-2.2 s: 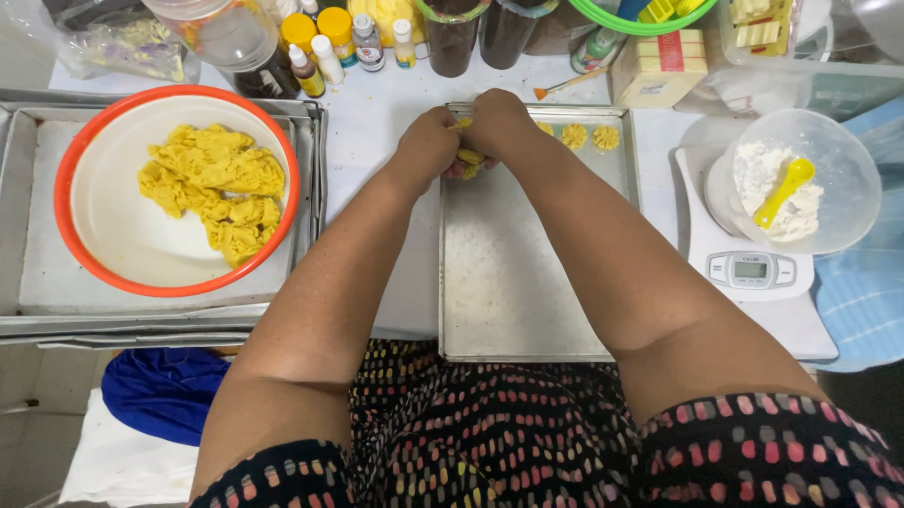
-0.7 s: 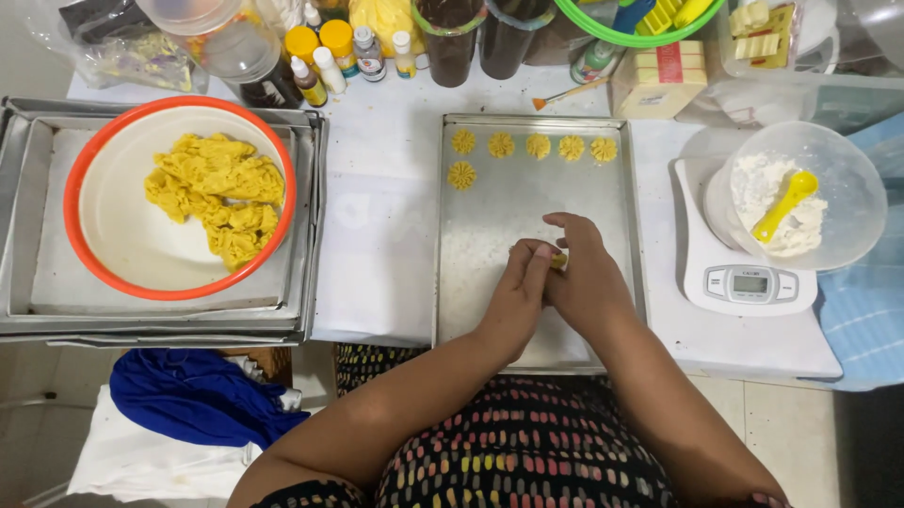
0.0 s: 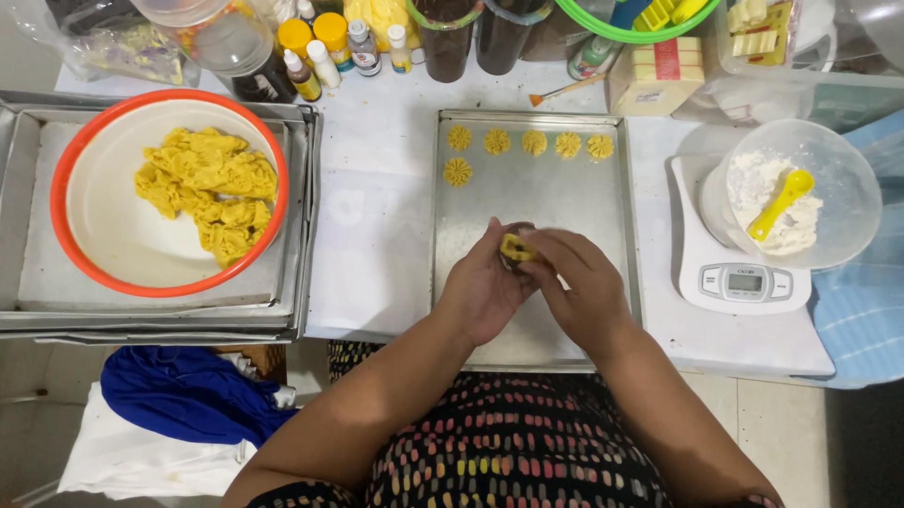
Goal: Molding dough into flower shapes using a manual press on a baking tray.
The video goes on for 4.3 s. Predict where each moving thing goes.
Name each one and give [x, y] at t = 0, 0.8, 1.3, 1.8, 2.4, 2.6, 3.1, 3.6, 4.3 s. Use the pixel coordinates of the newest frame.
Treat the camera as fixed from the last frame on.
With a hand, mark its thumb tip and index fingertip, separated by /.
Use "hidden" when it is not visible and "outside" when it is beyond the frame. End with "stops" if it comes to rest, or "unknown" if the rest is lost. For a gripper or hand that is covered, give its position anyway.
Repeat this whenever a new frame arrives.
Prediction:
metal cone-shaped cookie press nozzle: [517, 246] [514, 246] [519, 251] [509, 246] [504, 239] [504, 239] [509, 244] [525, 256] [530, 232]
left hand: [494, 219]/[533, 226] [488, 221]/[526, 238] [507, 225]/[535, 237] [501, 216]/[524, 231] [483, 213]/[527, 234] [480, 209]/[523, 225] [485, 219]/[520, 231] [553, 292]/[563, 271] [510, 211]/[540, 213]
right hand: [521, 259]/[522, 236] [531, 265]/[537, 241] [525, 259]/[524, 245] [507, 269]/[506, 251] [511, 276]/[505, 242] [537, 274]/[529, 233] [513, 273]/[508, 238] [539, 285]/[548, 253] [523, 247]/[536, 208]

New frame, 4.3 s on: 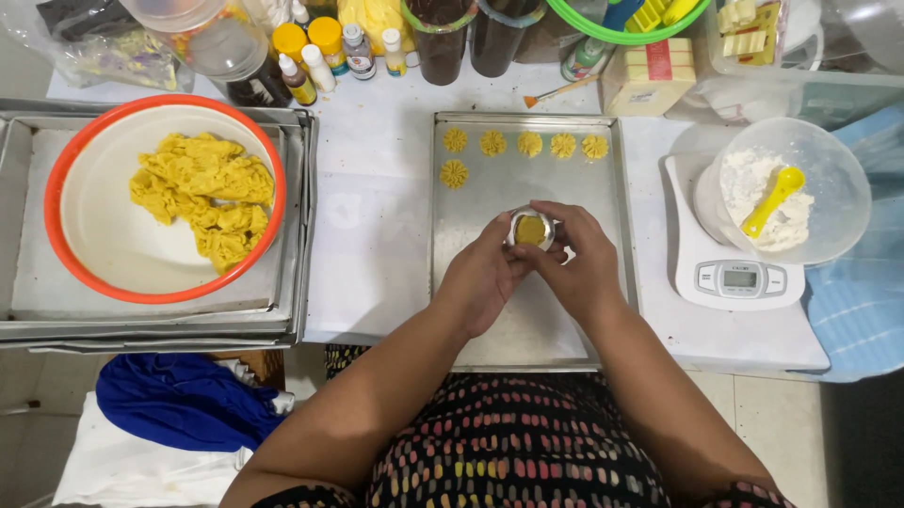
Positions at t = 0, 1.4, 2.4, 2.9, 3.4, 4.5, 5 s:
metal cone-shaped cookie press nozzle: [528, 231] [509, 157] [502, 157] [501, 156] [501, 161] [498, 162] [514, 150]
left hand: [508, 211]/[538, 213] [506, 143]/[501, 152] [489, 146]/[494, 149] [479, 139]/[489, 143] [477, 142]/[488, 143] [474, 148]/[484, 142] [455, 123]/[459, 124]
right hand: [522, 246]/[534, 208] [506, 152]/[518, 142] [505, 157]/[520, 143] [519, 148]/[510, 156] [512, 147]/[509, 154] [505, 143]/[510, 155] [515, 151]/[520, 144]

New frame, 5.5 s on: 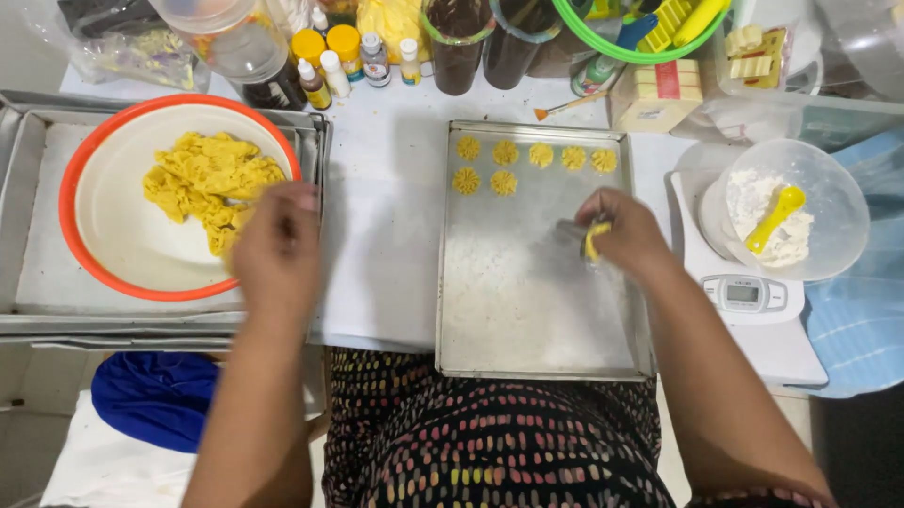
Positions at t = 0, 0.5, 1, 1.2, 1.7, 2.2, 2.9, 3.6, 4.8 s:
metal cone-shaped cookie press nozzle: [585, 238] [581, 292] [575, 298] [578, 298] [579, 298] [576, 296] [583, 294] [620, 272] [500, 227]
small lump of yellow dough: hidden hidden hidden hidden hidden [213, 148] [175, 109] [627, 284] [570, 293]
left hand: [303, 204]/[310, 192] [278, 219]/[238, 160] [269, 198]/[261, 170] [253, 187]/[246, 170] [282, 193]/[220, 134] [250, 167]/[219, 149] [205, 103]/[186, 92] [578, 298]/[577, 264] [470, 199]/[522, 221]
right hand: [602, 239]/[580, 216] [597, 304]/[577, 279] [593, 308]/[566, 281] [595, 311]/[567, 282] [600, 312]/[569, 283] [599, 313]/[567, 283] [601, 308]/[578, 282] [639, 291]/[620, 243] [553, 309]/[551, 294]

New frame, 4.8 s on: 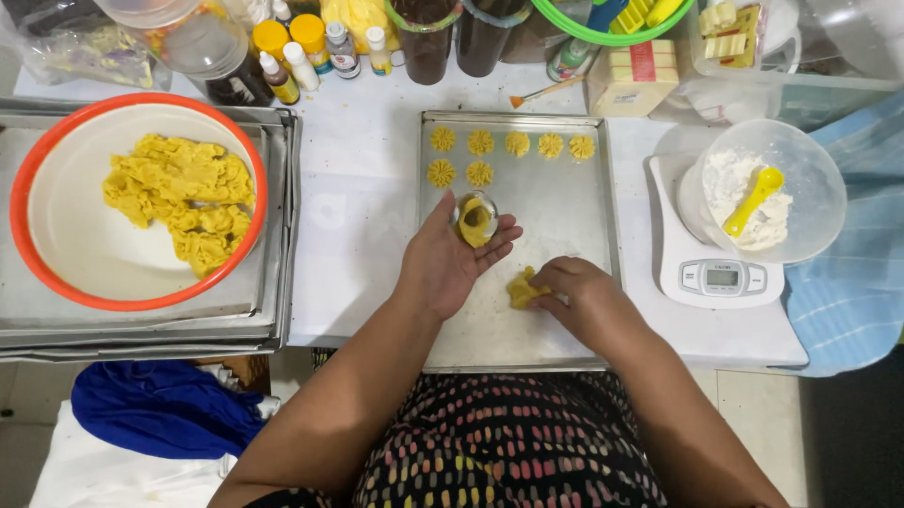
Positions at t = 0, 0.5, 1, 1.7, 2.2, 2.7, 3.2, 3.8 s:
metal cone-shaped cookie press nozzle: [475, 219] [491, 230] [499, 234] [526, 246] [520, 241] [517, 239] [514, 253] [525, 249]
small lump of yellow dough: [527, 289] [545, 287] stops
left hand: [443, 191]/[497, 212] [464, 203]/[506, 214] [476, 211]/[514, 218] [508, 221]/[542, 223] [505, 218]/[538, 218] [494, 206]/[542, 215] [498, 223]/[539, 226] [506, 227]/[543, 240]
right hand: [533, 300]/[530, 285] [564, 277]/[546, 268] [564, 290]/[553, 279] [538, 257]/[538, 228] [516, 262]/[515, 245] [501, 283]/[530, 208] [529, 254]/[513, 229] [533, 253]/[532, 250]

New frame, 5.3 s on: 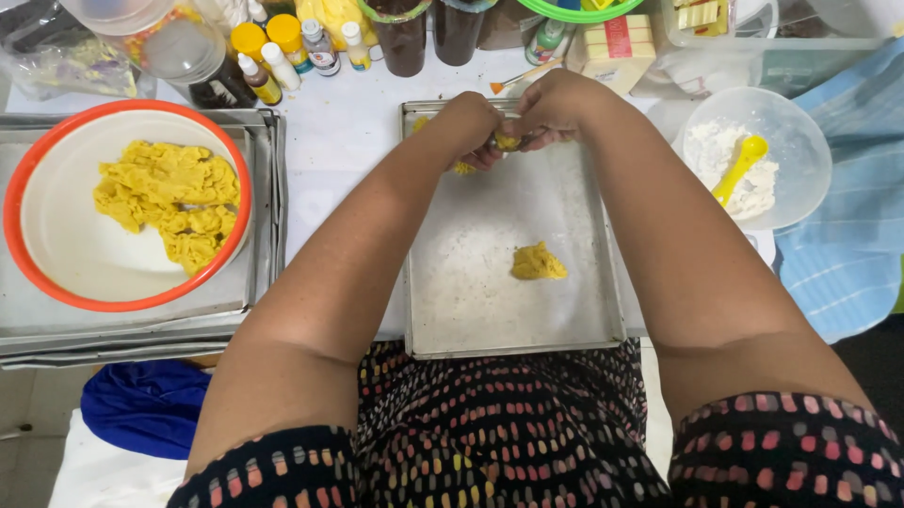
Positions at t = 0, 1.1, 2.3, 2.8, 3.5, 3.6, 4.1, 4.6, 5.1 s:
metal cone-shaped cookie press nozzle: [507, 135] [510, 143] [508, 146] [507, 147] [553, 138] [534, 211] [544, 238] [513, 241] [506, 240]
left hand: [508, 128]/[505, 137] [499, 125]/[505, 142] [494, 127]/[503, 135] [494, 122]/[503, 133] [470, 170]/[479, 165] [505, 199]/[513, 187] [535, 216]/[545, 216] [500, 207]/[531, 214] [492, 207]/[527, 213]
right hand: [502, 133]/[518, 123] [523, 133]/[521, 143] [492, 120]/[517, 132] [506, 128]/[518, 145] [556, 144]/[544, 123] [543, 205]/[532, 180] [539, 237]/[545, 193] [523, 245]/[512, 225] [520, 244]/[509, 220]

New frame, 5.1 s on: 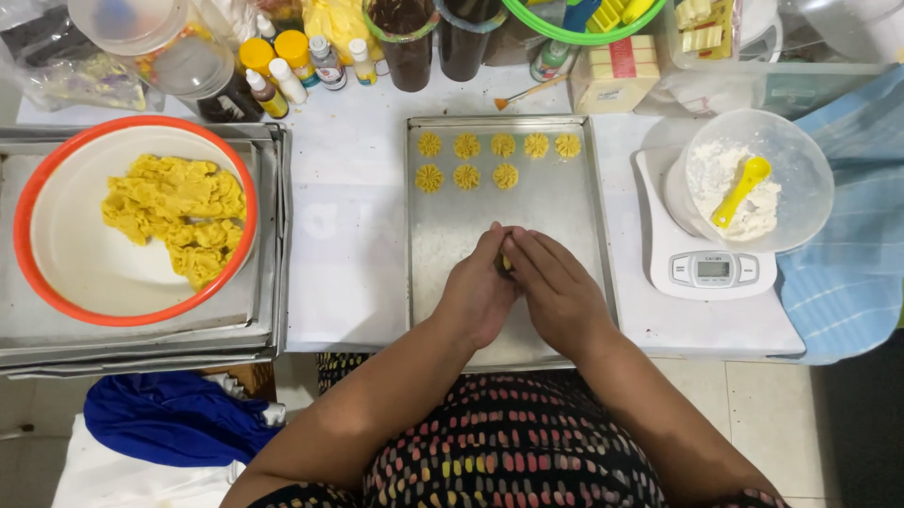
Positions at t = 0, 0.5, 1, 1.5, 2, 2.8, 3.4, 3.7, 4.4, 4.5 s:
metal cone-shaped cookie press nozzle: [506, 260] [515, 252] [507, 242] [501, 237] [502, 239] [480, 232] [493, 236] [518, 244] [524, 237] [528, 243]
left hand: [493, 225]/[527, 232] [497, 228]/[527, 235] [483, 219]/[506, 224] [476, 216]/[510, 223] [483, 214]/[509, 223] [457, 207]/[485, 212] [477, 210]/[501, 217] [505, 216]/[527, 227] [545, 251]/[560, 247] [552, 264]/[569, 254]
right hand: [520, 264]/[509, 241] [517, 257]/[523, 243] [499, 279]/[501, 241] [494, 287]/[489, 253] [500, 285]/[498, 241] [549, 294]/[545, 266] [564, 274]/[557, 259] [531, 255]/[526, 227] [539, 259]/[550, 241] [544, 259]/[553, 253]

